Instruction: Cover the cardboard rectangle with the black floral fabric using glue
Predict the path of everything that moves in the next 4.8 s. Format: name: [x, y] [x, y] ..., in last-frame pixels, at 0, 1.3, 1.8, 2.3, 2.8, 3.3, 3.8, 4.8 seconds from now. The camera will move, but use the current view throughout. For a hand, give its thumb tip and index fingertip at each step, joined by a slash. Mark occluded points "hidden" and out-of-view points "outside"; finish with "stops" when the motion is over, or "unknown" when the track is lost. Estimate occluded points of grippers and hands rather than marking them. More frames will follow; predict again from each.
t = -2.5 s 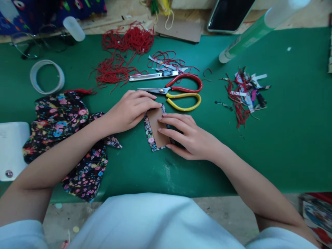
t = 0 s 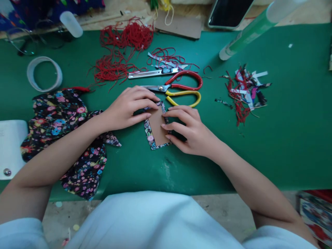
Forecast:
right hand: [168, 134]/[163, 129] [169, 132]/[168, 129] [169, 131]/[167, 129] [169, 133]/[166, 128] [169, 132]/[166, 126] [169, 132]/[163, 126] [166, 138]/[161, 124] [163, 144]/[157, 123]

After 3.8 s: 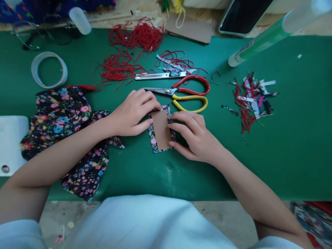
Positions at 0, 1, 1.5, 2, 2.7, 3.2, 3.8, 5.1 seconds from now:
right hand: [170, 142]/[166, 128] [167, 148]/[161, 127] stops

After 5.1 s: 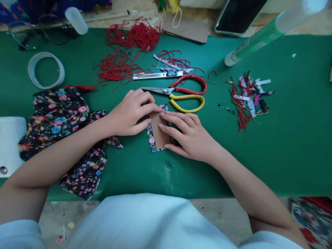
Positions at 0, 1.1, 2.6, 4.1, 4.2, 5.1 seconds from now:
small black floral fabric piece: [151, 137] [150, 136] [150, 135] [162, 123] stops
green and white glue stick: [272, 31] [272, 31] [272, 31] [288, 32] [315, 38] [196, 127]
left hand: [150, 118]/[160, 110] [151, 114]/[158, 110] [152, 114]/[157, 114] [149, 110]/[153, 110] [150, 111]/[154, 110] [157, 122]/[156, 113]
right hand: [164, 145]/[159, 126] [167, 140]/[162, 122] [166, 139]/[162, 123] [233, 72]/[257, 35] [258, 67]/[263, 55] [193, 132]/[191, 118]

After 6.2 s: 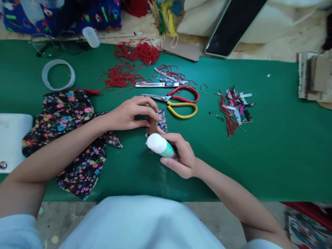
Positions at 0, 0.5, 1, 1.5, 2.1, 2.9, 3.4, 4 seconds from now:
small brown cardboard rectangle: [153, 125] [145, 131] [143, 129] [143, 137] [144, 134] [144, 137] [142, 133] [144, 136]
green and white glue stick: [163, 147] [144, 161] [141, 155] [173, 140] [118, 145] [111, 130] [112, 152] [108, 131]
left hand: [153, 122]/[159, 121] [142, 124]/[140, 128] [133, 124]/[136, 128] [138, 147]/[139, 140] [136, 154]/[143, 148] stops
right hand: [161, 161]/[157, 138] [145, 168]/[139, 148] [139, 162]/[135, 144] [177, 134]/[171, 118] [141, 124]/[148, 117] [120, 109]/[130, 121] [130, 135]/[139, 145] [119, 110]/[128, 124]

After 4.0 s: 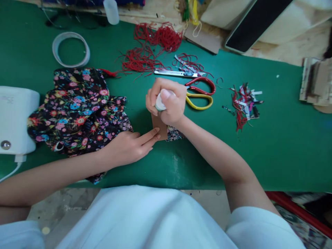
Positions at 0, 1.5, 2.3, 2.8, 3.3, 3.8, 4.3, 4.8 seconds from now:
green and white glue stick: [163, 102] [178, 143] [172, 137] [163, 114] [160, 119] [165, 142] [165, 144] [171, 143]
left hand: [151, 144]/[159, 136] [150, 148]/[153, 133] [149, 147]/[152, 133] [151, 151]/[156, 143] [149, 150]/[155, 142] [149, 150]/[150, 148] [146, 138]/[154, 125] [146, 139]/[154, 125]
right hand: [158, 87]/[155, 107] [180, 139]/[173, 149] [172, 130]/[167, 140] [163, 101]/[157, 115] [156, 110]/[153, 121] [162, 140]/[158, 146] [163, 142]/[159, 150] [173, 141]/[167, 149]

